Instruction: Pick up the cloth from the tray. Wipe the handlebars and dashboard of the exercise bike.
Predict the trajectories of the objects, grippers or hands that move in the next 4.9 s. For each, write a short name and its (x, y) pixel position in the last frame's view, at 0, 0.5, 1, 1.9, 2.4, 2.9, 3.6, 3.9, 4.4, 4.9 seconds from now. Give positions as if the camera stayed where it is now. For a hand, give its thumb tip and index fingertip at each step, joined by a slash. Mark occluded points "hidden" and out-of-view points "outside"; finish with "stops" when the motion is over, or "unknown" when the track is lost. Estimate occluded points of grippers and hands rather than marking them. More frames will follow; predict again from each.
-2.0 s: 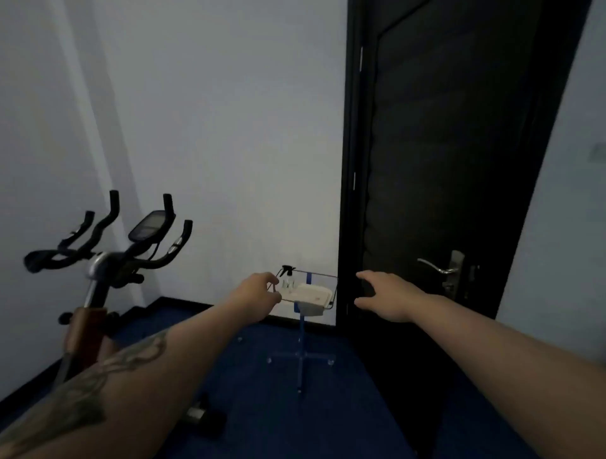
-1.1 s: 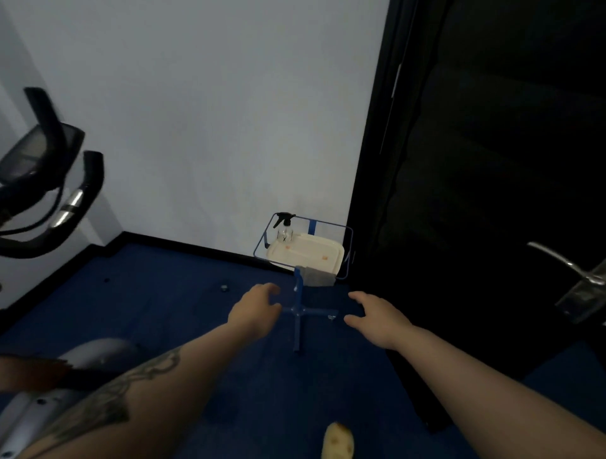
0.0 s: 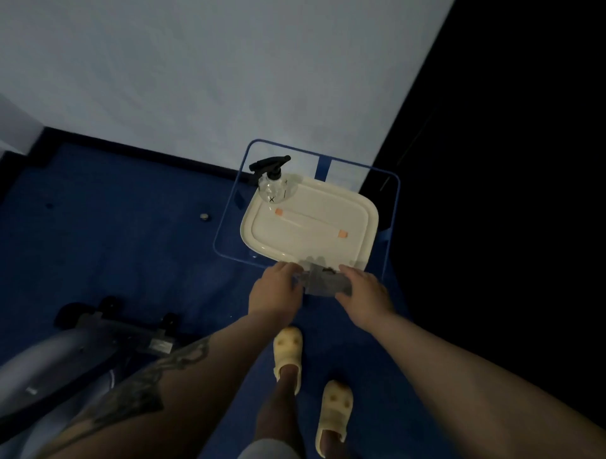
gray cleaning cloth: (325, 281) (319, 281) (323, 273) outside hidden hidden hidden hidden hidden hidden
left hand: (295, 280)/(302, 265) (268, 275)/(282, 263) (257, 308)/(262, 289) outside unknown
right hand: (338, 289)/(340, 263) (333, 285)/(334, 283) (326, 282)/(333, 286) outside unknown

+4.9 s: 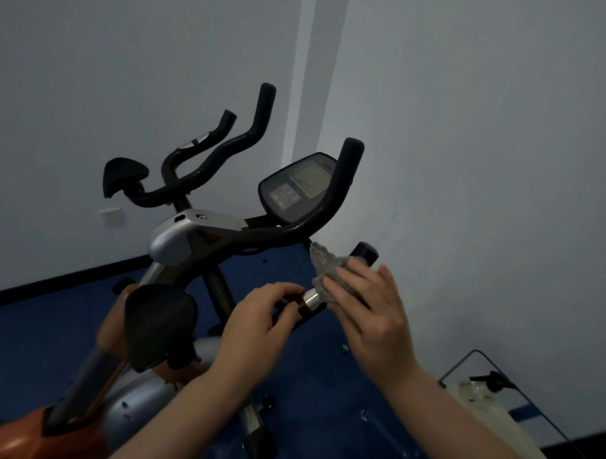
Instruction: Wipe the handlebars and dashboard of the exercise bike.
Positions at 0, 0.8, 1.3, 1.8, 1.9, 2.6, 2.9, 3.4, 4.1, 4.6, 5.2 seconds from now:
gray cleaning cloth: (329, 270) (276, 299) (321, 268) (340, 301) (367, 278) (365, 276) (314, 274) (254, 302) (231, 304) (208, 277) (225, 292)
left hand: (294, 302)/(306, 289) (263, 329)/(274, 317) (268, 322)/(280, 310) (292, 311)/(302, 302) (290, 312)/(300, 302) (292, 310)/(303, 302) (287, 312)/(296, 306) (246, 332)/(257, 326) (183, 321)/(183, 297) (182, 317)/(192, 295) (172, 317)/(189, 298)
right hand: (336, 293)/(329, 273) (286, 316)/(277, 294) (330, 286)/(326, 266) (345, 290)/(356, 294) (372, 269)/(386, 268) (353, 272)/(367, 275) (307, 293)/(309, 285) (271, 339)/(255, 312) (234, 352)/(228, 325) (202, 293)/(205, 281) (217, 322)/(221, 284)

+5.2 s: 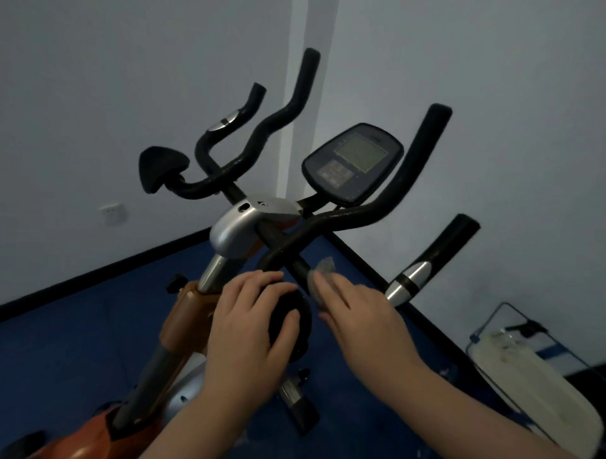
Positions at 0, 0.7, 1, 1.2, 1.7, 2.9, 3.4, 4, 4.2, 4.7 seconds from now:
gray cleaning cloth: (322, 279) (366, 285) (379, 265) (416, 242) (454, 260) (325, 286) (307, 277) (275, 285) (284, 290) (263, 314)
left hand: (294, 312)/(295, 290) (368, 305)/(375, 297) (404, 295)/(412, 285) (407, 289)/(413, 266) (399, 302)/(413, 279) (272, 322)/(271, 294) (282, 314)/(276, 287) (237, 319)/(242, 290) (238, 325)/(244, 292) (234, 335)/(234, 302)
right hand: (322, 311)/(315, 272) (388, 298)/(374, 278) (394, 293)/(381, 271) (434, 250)/(420, 233) (452, 256)/(451, 239) (347, 351)/(336, 299) (301, 284)/(310, 250) (271, 312)/(265, 277) (281, 330)/(277, 298) (244, 349)/(250, 319)

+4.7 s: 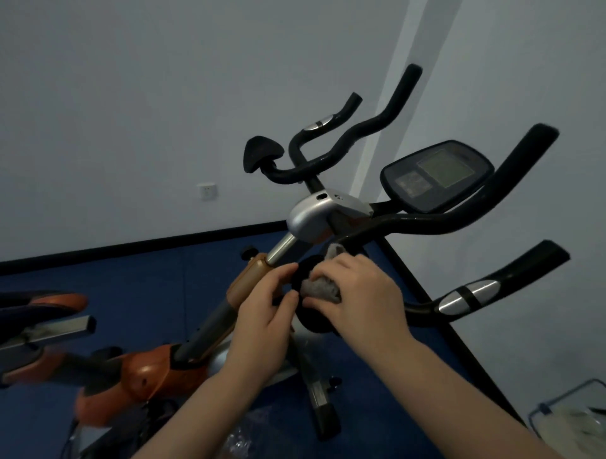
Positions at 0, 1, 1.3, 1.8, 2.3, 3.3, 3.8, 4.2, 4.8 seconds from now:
gray cleaning cloth: (323, 282) (317, 272) (337, 278) (357, 269) (372, 286) (330, 245) (404, 221) (457, 202) (414, 217)
left hand: (295, 293)/(301, 266) (288, 273)/(305, 257) (302, 265)/(311, 254) (318, 256)/(323, 253) (316, 240)/(324, 244) (312, 241)/(319, 252) (325, 227)/(333, 226) (368, 215)/(376, 210) (353, 217)/(364, 211)
right hand: (301, 306)/(311, 283) (315, 285)/(319, 259) (334, 294)/(336, 263) (343, 268)/(349, 250) (357, 280)/(352, 264) (325, 247)/(314, 243) (400, 216)/(391, 206) (441, 202)/(448, 178) (401, 212)/(408, 199)

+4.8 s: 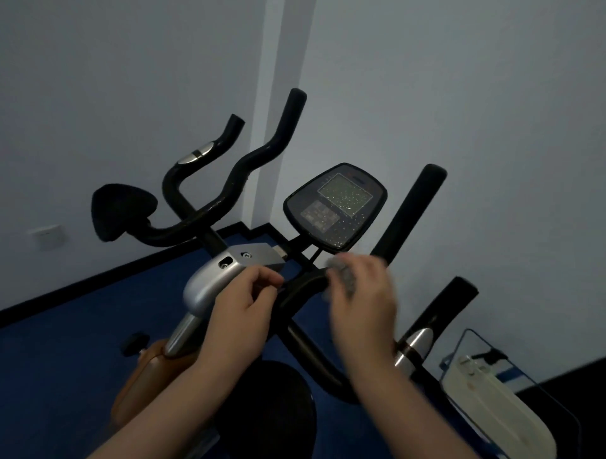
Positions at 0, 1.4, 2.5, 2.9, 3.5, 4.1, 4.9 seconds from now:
gray cleaning cloth: (341, 276) (357, 250) (458, 169) (447, 184) (399, 183) (340, 262) (268, 309)
left hand: (272, 287)/(286, 282) (260, 300)/(272, 300) (349, 268)/(360, 258) (349, 266)/(359, 258) (349, 268)/(358, 255) (318, 261)/(334, 257) (237, 317)/(252, 315)
right hand: (326, 273)/(330, 256) (349, 245)/(349, 234) (453, 160)/(447, 152) (461, 168)/(453, 164) (399, 192)/(398, 178) (335, 259)/(331, 252) (258, 313)/(255, 299)

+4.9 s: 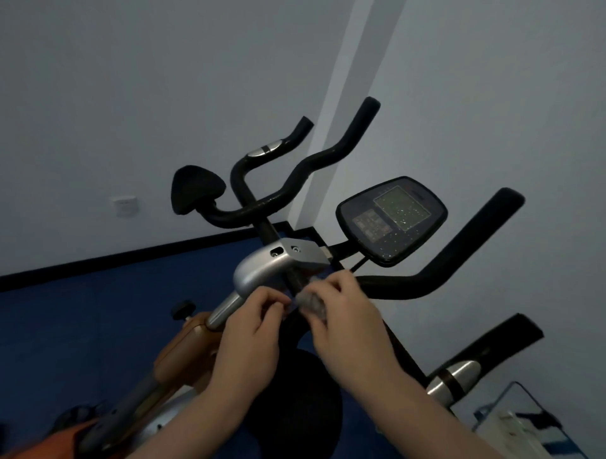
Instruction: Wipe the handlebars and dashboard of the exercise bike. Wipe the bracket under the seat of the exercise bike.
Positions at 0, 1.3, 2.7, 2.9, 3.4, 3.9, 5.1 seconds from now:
gray cleaning cloth: (311, 302) (293, 277) (301, 285) (330, 278) (306, 325) outside hidden
left hand: (280, 304)/(295, 305) (285, 311)/(295, 316) (282, 313)/(293, 318) (278, 312)/(291, 318) (249, 325)/(258, 337) outside unknown
right hand: (301, 304)/(300, 290) (279, 286)/(274, 280) (302, 295)/(296, 287) (332, 296)/(326, 280) (291, 339)/(287, 319) outside unknown

